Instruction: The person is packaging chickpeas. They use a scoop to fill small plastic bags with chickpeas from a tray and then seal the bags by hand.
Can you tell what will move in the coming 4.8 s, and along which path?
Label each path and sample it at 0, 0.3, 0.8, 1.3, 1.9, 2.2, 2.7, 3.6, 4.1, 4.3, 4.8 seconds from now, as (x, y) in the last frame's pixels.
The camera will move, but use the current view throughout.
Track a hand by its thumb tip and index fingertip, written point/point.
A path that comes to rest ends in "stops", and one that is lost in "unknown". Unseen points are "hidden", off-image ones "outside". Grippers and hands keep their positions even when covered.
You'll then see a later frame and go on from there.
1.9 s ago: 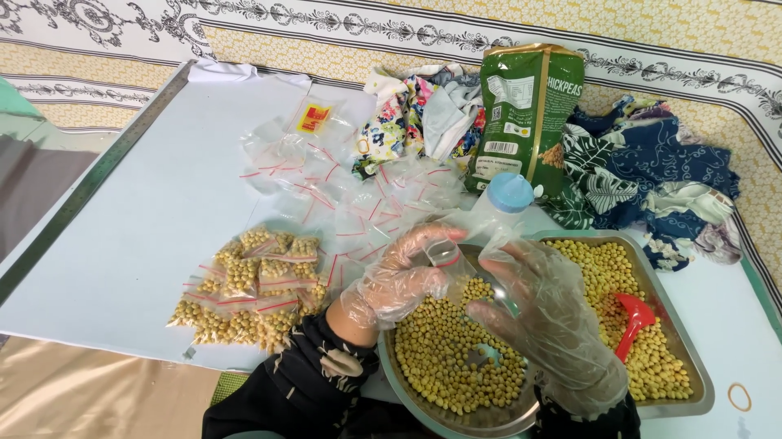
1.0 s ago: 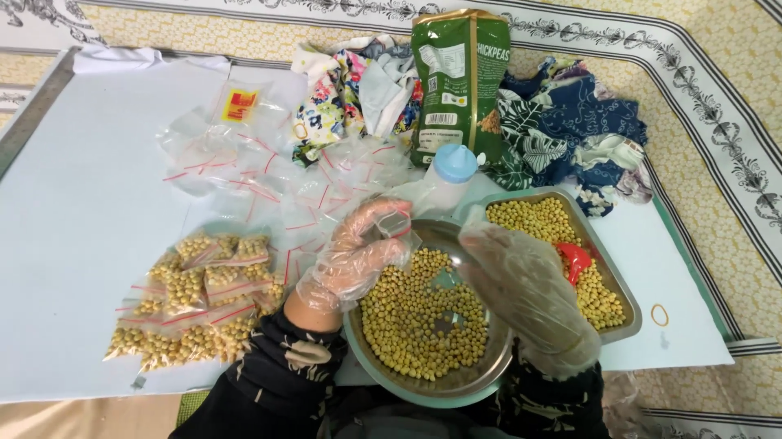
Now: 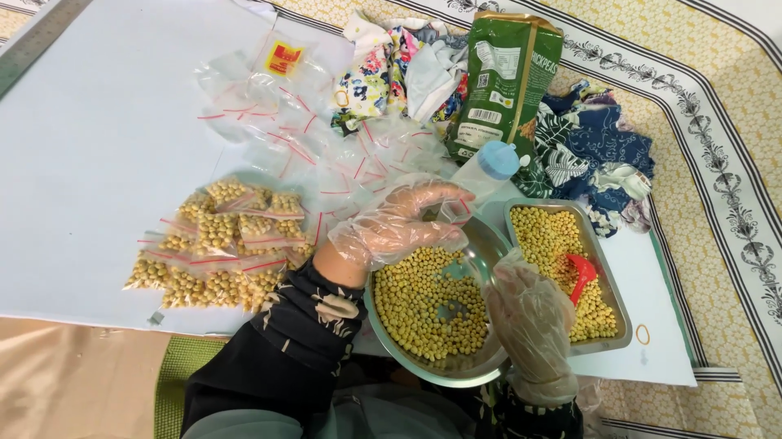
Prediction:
small clear zip bag with red seal: (452, 219) (456, 231) (446, 217) (443, 218) (443, 221) (449, 230) (452, 234) (448, 235) (453, 247) (452, 248) (445, 247)
left hand: (451, 238)/(468, 201) (455, 253)/(473, 214) (439, 223)/(459, 196) (441, 221)/(461, 194) (444, 231)/(463, 209) (442, 245)/(461, 220) (444, 258)/(456, 232) (445, 257)/(457, 228) (444, 272)/(456, 244) (442, 273)/(454, 248) (443, 265)/(446, 251)
right hand: (491, 284)/(494, 274) (486, 288)/(494, 271) (485, 289)/(493, 277) (483, 289)/(492, 273) (420, 299)/(432, 261) (408, 296)/(414, 252) (428, 268)/(433, 253) (445, 282)/(441, 259) (461, 246)/(472, 247) (473, 238)/(474, 236) (458, 252)/(458, 237)

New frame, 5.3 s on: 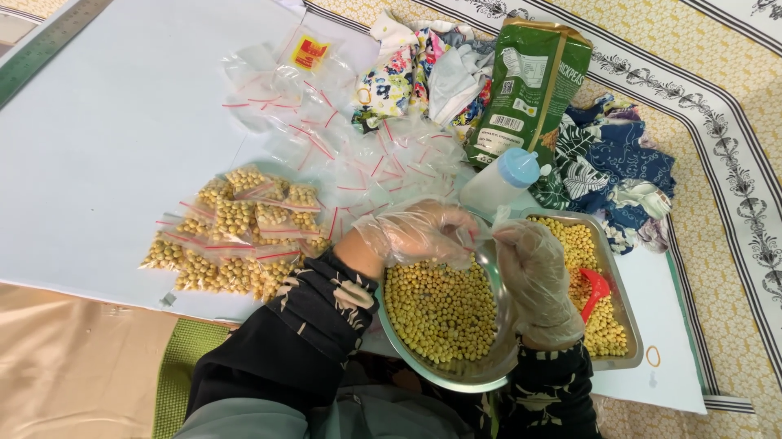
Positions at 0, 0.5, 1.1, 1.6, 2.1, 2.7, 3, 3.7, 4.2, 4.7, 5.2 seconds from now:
small clear zip bag with red seal: (463, 243) (463, 230) (466, 237) (463, 235) (466, 249) (464, 252) (464, 245) (467, 249) (468, 261) (469, 269) (468, 267)
left hand: (463, 261)/(474, 240) (459, 244)/(471, 222) (459, 257)/(474, 230) (458, 257)/(475, 230) (454, 269)/(475, 248) (460, 268)/(482, 240) (459, 264)/(477, 243) (461, 269)/(478, 249) (454, 279)/(481, 252) (461, 287)/(485, 259) (454, 286)/(479, 268)
right hand: (492, 234)/(494, 230) (437, 296)/(433, 257) (433, 306)/(420, 283) (459, 299)/(453, 283) (501, 269)/(503, 259) (475, 255)/(471, 241) (493, 291)/(489, 273) (439, 317)/(423, 305) (507, 309)/(498, 305) (487, 269)/(468, 252) (505, 290)/(494, 287)

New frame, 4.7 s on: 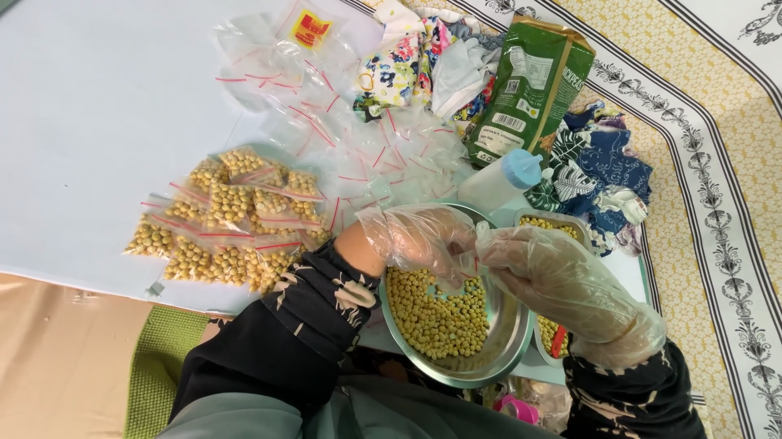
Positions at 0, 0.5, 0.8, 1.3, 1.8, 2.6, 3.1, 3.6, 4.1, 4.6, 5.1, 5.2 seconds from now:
small clear zip bag with red seal: (463, 267) (464, 265) (469, 255) (468, 252) (468, 257) (468, 275) (464, 269) (463, 267) (464, 271) stops
left hand: (456, 284)/(477, 258) (450, 284)/(474, 267) (458, 271)/(483, 254) (455, 270)/(478, 250) (453, 276)/(482, 258) (454, 296)/(472, 278) (450, 285)/(475, 266) (444, 285)/(468, 267) (448, 291)/(474, 272) stops
right hand: (490, 269)/(472, 251) (508, 291)/(498, 288) (472, 337)/(466, 316) (433, 338)/(414, 324) (476, 321)/(479, 330) (493, 286)/(486, 281) (478, 327)/(474, 320) (437, 344)/(413, 324) (490, 323)/(481, 315) (498, 290)/(484, 280) (496, 282)/(486, 268) (498, 284)/(487, 270)

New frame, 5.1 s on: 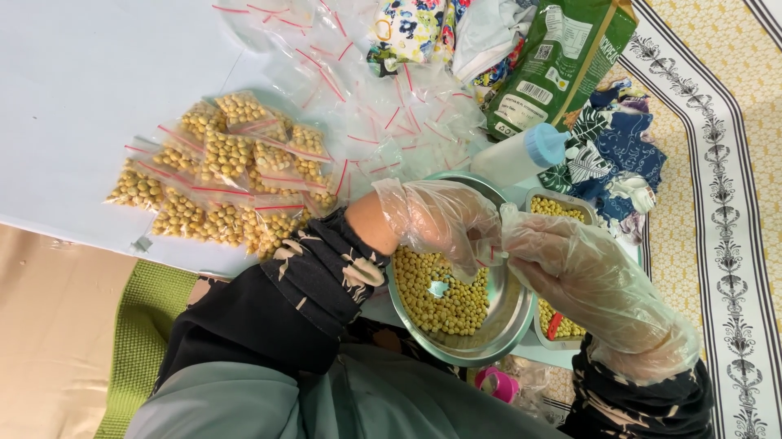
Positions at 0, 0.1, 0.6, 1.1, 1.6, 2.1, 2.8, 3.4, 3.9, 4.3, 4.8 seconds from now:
small clear zip bag with red seal: (481, 255) (482, 255) (478, 237) (479, 234) (477, 241) (477, 245) (477, 246) (477, 227) (475, 232) (471, 235) (469, 238)
left hand: (463, 273)/(483, 261) (460, 274)/(488, 259) (464, 255)/(492, 234) (466, 253)/(493, 228) (466, 260)/(493, 237) (460, 262)/(486, 249) (462, 265)/(473, 252) (463, 240)/(498, 229) (462, 253)/(482, 231) (459, 255)/(481, 234) (457, 257)/(482, 235)
right hand: (516, 265)/(509, 250) (518, 268)/(509, 252) (459, 313)/(449, 297) (414, 303)/(393, 267) (436, 316)/(427, 310) (527, 279)/(521, 274) (511, 260)/(493, 242) (496, 299)/(483, 290) (446, 318)/(434, 295) (450, 312)/(451, 303) (506, 250)/(503, 240)

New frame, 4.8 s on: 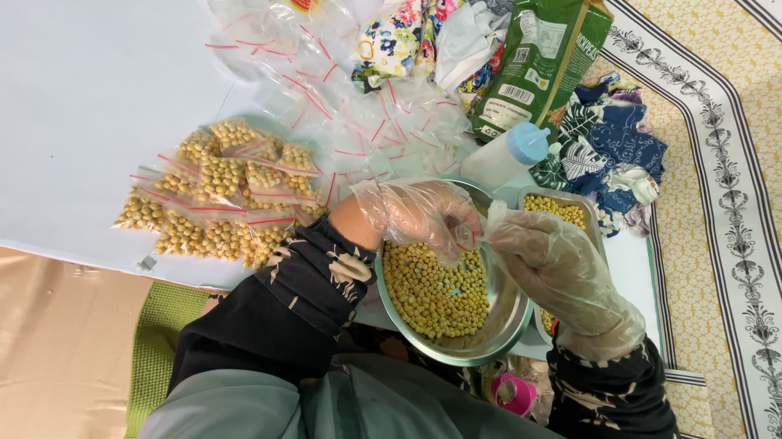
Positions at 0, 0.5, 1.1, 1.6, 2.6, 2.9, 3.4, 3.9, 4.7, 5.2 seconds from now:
small clear zip bag with red seal: (463, 241) (462, 236) (462, 237) (464, 239) (465, 239) (464, 238) (461, 215) (458, 215) (454, 231) (461, 231)
left hand: (451, 261)/(477, 238) (455, 261)/(476, 242) (449, 251)/(472, 237) (448, 255)/(475, 238) (446, 257)/(474, 244) (447, 255)/(473, 242) (452, 236)/(475, 213) (447, 242)/(471, 217) (446, 258)/(461, 229) (434, 249)/(446, 224)
right hand: (492, 250)/(489, 240) (499, 269)/(478, 258) (440, 319)/(420, 298) (466, 302)/(466, 305) (501, 240)/(489, 231) (495, 241)/(487, 231) (418, 300)/(410, 273) (446, 334)/(421, 290) (514, 230)/(500, 231) (498, 239)/(490, 234)

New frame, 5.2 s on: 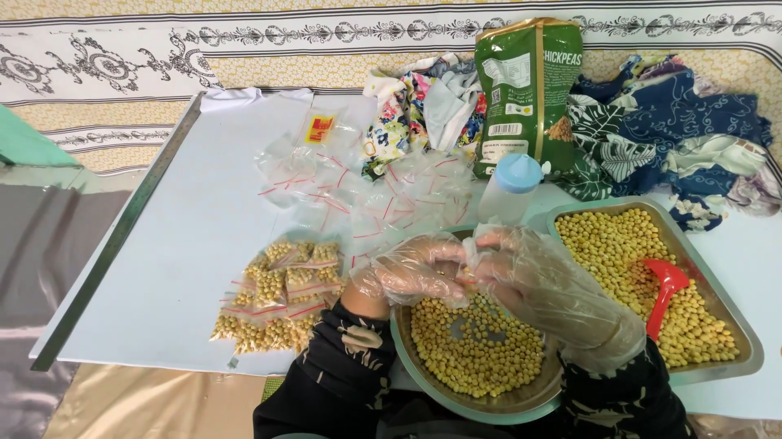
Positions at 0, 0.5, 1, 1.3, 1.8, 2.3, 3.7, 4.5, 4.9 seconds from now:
small clear zip bag with red seal: (467, 277) (463, 266) (466, 256) (466, 255) (466, 256) (466, 256) (464, 263) (467, 258) (461, 264)
left hand: (458, 300)/(467, 271) (458, 288)/(467, 260) (461, 277)/(468, 253) (459, 273)/(467, 255) (459, 267)/(462, 250) (457, 265)/(459, 248) (457, 270)/(458, 260) (447, 262)/(454, 254) (458, 271)/(457, 260)
right hand: (487, 278)/(479, 275) (479, 258)/(474, 245) (475, 271)/(475, 243) (479, 270)/(476, 254) (480, 270)/(479, 259) (480, 268)/(481, 251) (472, 269)/(479, 269) (476, 265)/(481, 261) (472, 269)/(476, 266)

